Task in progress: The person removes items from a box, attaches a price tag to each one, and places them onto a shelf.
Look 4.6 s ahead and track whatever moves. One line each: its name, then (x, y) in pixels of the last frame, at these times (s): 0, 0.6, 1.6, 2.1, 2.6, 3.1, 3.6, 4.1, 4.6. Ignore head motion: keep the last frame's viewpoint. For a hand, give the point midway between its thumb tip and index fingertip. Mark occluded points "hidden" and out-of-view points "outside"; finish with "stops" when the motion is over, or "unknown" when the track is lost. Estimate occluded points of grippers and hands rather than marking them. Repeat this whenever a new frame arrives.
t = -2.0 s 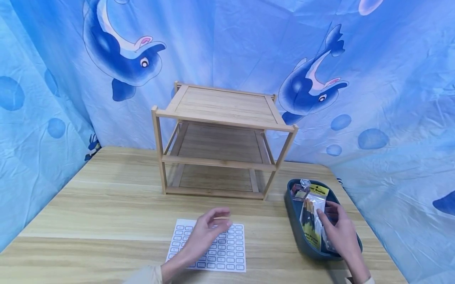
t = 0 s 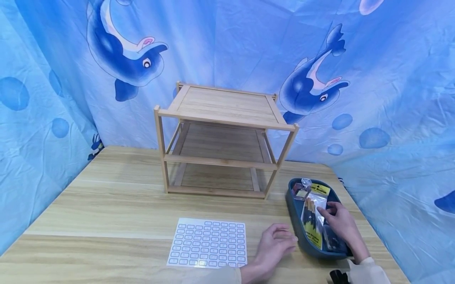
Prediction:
left hand: (291, 237) (299, 236) (305, 238) stops
right hand: (324, 206) (322, 209) (321, 213) (319, 218) unknown

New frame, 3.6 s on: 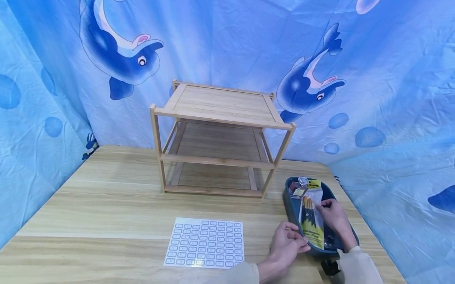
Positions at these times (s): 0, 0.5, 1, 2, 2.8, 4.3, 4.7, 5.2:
yellow and clear pack of paintbrushes: (311, 212) (311, 212) (314, 211) (324, 208) (333, 200) (309, 204) (301, 210) (290, 217)
left hand: (302, 236) (302, 236) (302, 236) (302, 236) (302, 236) (276, 230) (260, 221) (237, 209)
right hand: (319, 207) (317, 208) (321, 206) (333, 203) (344, 196) (318, 198) (309, 203) (297, 210)

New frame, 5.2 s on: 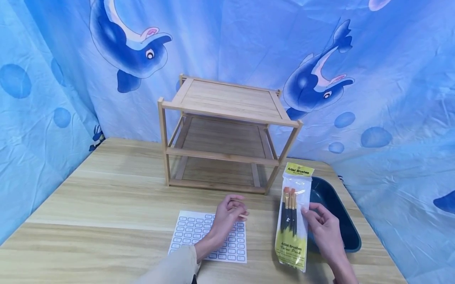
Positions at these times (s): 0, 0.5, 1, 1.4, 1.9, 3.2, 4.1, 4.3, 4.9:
yellow and clear pack of paintbrushes: (294, 215) (281, 221) (275, 226) (272, 228) (270, 233) stops
left hand: (241, 205) (227, 202) (214, 198) (208, 197) (203, 196) (190, 193) (183, 194) (179, 194) (178, 199)
right hand: (300, 207) (286, 215) (280, 218) (276, 221) (272, 225) (269, 227) (267, 227) (263, 225) (252, 219)

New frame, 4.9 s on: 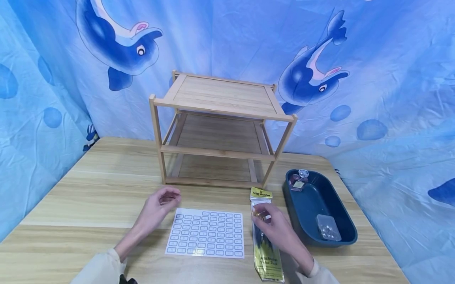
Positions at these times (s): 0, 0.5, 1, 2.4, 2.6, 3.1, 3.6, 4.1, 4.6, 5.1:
left hand: (174, 198) (175, 205) (174, 208) (175, 213) (174, 214) (174, 214) (175, 211) (174, 208) (177, 208) (190, 205)
right hand: (249, 215) (239, 214) (234, 215) (234, 219) (235, 220) (235, 218) (235, 219) (236, 215) stops

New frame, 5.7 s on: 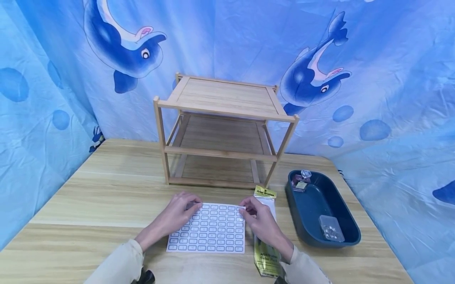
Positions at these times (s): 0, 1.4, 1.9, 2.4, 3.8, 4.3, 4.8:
white sheet of price labels: (208, 227) (206, 233) (205, 234) (205, 234) (205, 237) stops
small blue-bordered price sticker: (206, 206) (207, 211) (206, 212) stops
right hand: (236, 211) (211, 220) (209, 219) stops

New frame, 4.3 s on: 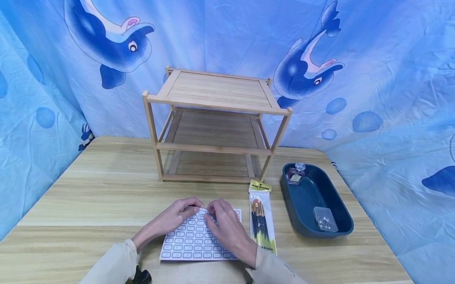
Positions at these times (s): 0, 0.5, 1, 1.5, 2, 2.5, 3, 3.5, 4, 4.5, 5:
small blue-bordered price sticker: (203, 211) (203, 212) (203, 211) (204, 212) (204, 212) (204, 212) (204, 212) (205, 212) (206, 211) (208, 210) (218, 208)
right hand: (202, 216) (201, 217) (201, 216) (201, 216) (202, 217) (204, 216) (204, 216) (203, 217) (203, 217) (208, 215) (217, 213)

